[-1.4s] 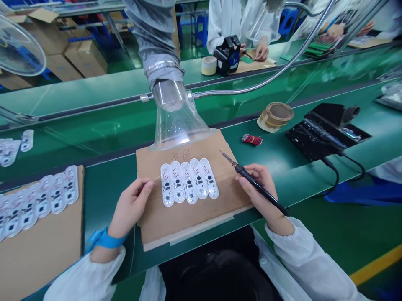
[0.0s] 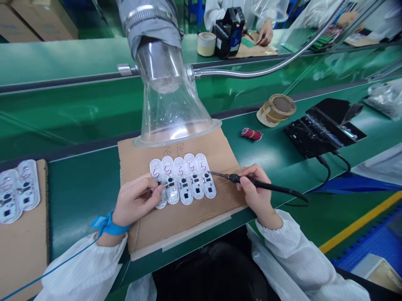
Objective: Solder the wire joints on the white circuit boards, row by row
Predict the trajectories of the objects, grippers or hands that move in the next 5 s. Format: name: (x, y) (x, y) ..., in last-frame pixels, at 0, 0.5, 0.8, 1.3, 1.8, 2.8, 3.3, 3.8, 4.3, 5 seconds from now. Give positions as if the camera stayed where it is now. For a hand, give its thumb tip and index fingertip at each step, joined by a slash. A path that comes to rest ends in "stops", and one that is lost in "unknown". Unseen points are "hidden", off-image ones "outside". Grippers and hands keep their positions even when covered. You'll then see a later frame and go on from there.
black soldering iron: (245, 181) (240, 180) (239, 180) (240, 181) (235, 179) (226, 181) (223, 181) (217, 184) (214, 185) (206, 183)
thin solder wire: (165, 185) (161, 185) (161, 184) (165, 184) (155, 186) (155, 186) (149, 187) (152, 187) (150, 187) (143, 188)
left hand: (161, 185)/(156, 194) (157, 184)/(154, 194) (158, 184)/(154, 194) (161, 186)/(157, 197) (150, 185)/(147, 196) (153, 186)/(150, 196) (144, 186)/(141, 197) (148, 187)/(143, 199) (145, 187)/(140, 199) (136, 186)/(131, 199)
right hand: (241, 174)/(242, 178) (234, 173)/(237, 177) (232, 174)/(235, 178) (233, 174)/(234, 178) (230, 171)/(230, 176) (219, 174)/(221, 178) (220, 174)/(222, 178) (210, 178)/(212, 182) (207, 179)/(209, 183) (199, 175)/(202, 180)

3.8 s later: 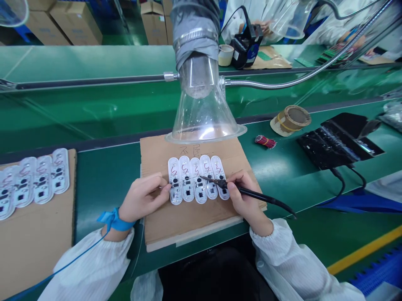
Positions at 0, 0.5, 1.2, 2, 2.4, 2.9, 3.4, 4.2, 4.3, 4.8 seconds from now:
black soldering iron: (234, 186) (231, 187) (225, 184) (223, 182) (217, 184) (214, 183) (208, 185) (203, 185) (204, 185) (267, 197)
thin solder wire: (171, 184) (169, 184) (162, 184) (163, 182) (163, 182) (155, 181) (159, 182) (158, 181) (158, 181) (177, 188)
left hand: (168, 184)/(163, 195) (165, 183)/(159, 194) (157, 182)/(152, 194) (159, 181)/(153, 192) (159, 181)/(153, 193) (150, 181)/(145, 192) (154, 181)/(149, 193) (153, 181)/(147, 193) (154, 181)/(147, 193) (173, 190)/(175, 195)
right hand: (227, 180)/(227, 185) (224, 181)/(224, 185) (217, 177)/(219, 182) (213, 176)/(215, 181) (207, 179)/(210, 182) (204, 176)/(207, 181) (197, 181)/(201, 184) (192, 181)/(196, 183) (192, 182)/(196, 184) (264, 191)/(261, 193)

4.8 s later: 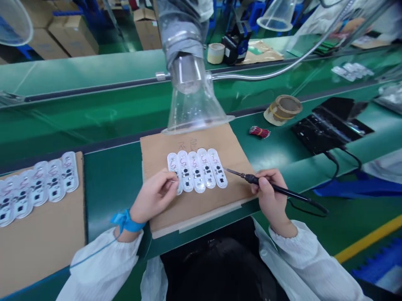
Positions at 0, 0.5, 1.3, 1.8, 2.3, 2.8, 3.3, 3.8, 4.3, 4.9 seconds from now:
black soldering iron: (261, 181) (268, 196) (265, 197) (261, 198) (263, 197) (251, 197) stops
thin solder wire: (178, 179) (213, 191) (214, 191) (213, 191) (208, 191) (206, 188) (205, 189) stops
left hand: (174, 181)/(175, 185) (210, 190)/(212, 195) (210, 190)/(212, 195) (209, 190)/(211, 195) (205, 189)/(206, 194) (202, 188)/(204, 194) (201, 188)/(203, 193) (201, 188)/(203, 194) stops
right hand: (259, 175)/(257, 178) (264, 188)/(262, 194) (261, 190)/(258, 194) (254, 191)/(254, 194) (258, 190)/(255, 193) (245, 190)/(244, 194) (243, 191)/(242, 193) stops

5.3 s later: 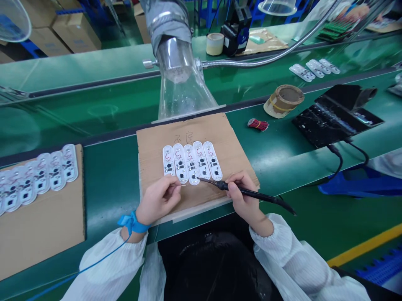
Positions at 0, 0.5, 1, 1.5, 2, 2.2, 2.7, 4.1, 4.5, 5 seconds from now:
black soldering iron: (234, 188) (234, 189) (233, 189) (233, 189) (232, 190) (230, 190) (231, 189) (219, 188) (218, 188) (214, 189)
thin solder wire: (182, 185) (189, 184) (189, 184) (188, 183) (187, 183) (187, 183) (179, 181) (175, 180) stops
left hand: (177, 186)/(179, 189) (185, 184)/(187, 187) (184, 184)/(186, 187) (183, 183)/(186, 186) (183, 182)/(186, 186) (183, 182)/(186, 186) (175, 181)/(178, 183) (171, 180)/(173, 184) stops
right hand: (228, 181)/(227, 184) (228, 182)/(228, 186) (226, 182)/(226, 187) (225, 182)/(225, 186) (224, 183)/(225, 187) (223, 184)/(224, 187) (224, 184)/(224, 185) (211, 183)/(213, 185) (210, 184)/(211, 185) (206, 186)/(209, 185)

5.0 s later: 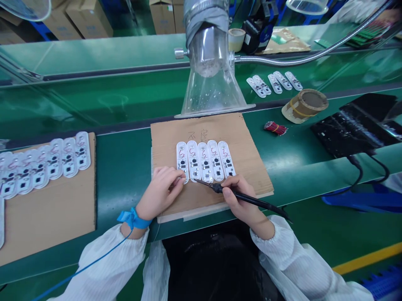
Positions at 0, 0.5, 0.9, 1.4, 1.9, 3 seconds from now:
black soldering iron: (229, 191) (223, 191) (221, 192) (219, 192) (217, 192) (277, 174)
thin solder wire: (185, 178) (174, 180) (174, 180) (174, 180) (174, 181) (150, 171)
left hand: (182, 178)/(184, 183) (170, 181)/(169, 183) (170, 181)/(170, 185) (170, 182)/(169, 185) (169, 182)/(169, 186) (146, 172)/(146, 169)
right hand: (221, 188)/(223, 187) (216, 187)/(217, 187) (213, 189)/(215, 189) (210, 189)/(213, 189) (209, 189)/(211, 188) (259, 167)/(256, 161)

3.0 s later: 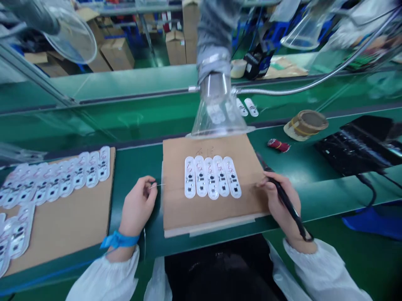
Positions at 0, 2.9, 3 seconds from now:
left hand: (156, 185)/(155, 183) (164, 124)/(158, 129) (170, 122)/(162, 125)
right hand: (262, 184)/(259, 178) (284, 168)/(281, 169) (275, 169)/(272, 170)

